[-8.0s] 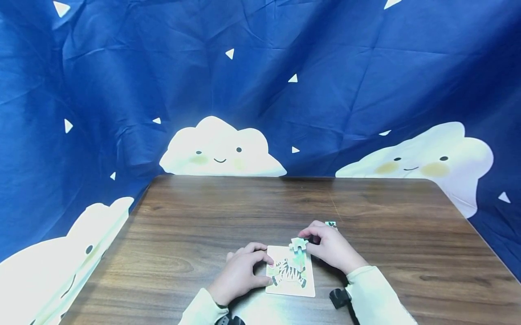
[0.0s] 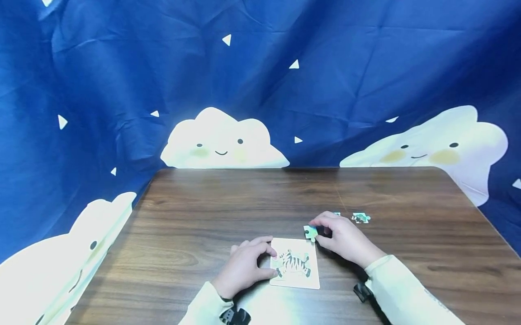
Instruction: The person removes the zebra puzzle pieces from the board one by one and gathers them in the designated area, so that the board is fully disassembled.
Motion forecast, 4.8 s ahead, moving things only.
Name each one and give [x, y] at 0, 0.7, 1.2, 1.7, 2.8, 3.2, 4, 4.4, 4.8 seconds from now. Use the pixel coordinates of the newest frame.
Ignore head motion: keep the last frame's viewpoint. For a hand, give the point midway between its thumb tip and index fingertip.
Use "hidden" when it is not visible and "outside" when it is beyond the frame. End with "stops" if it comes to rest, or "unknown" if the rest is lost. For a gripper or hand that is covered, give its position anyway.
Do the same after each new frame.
green corner puzzle piece: [311, 233] [344, 227] [370, 220] [384, 217] stops
right hand: [319, 231] [353, 225] [379, 219] [394, 216] [394, 217] [390, 216] [341, 233] [318, 243] [304, 249]

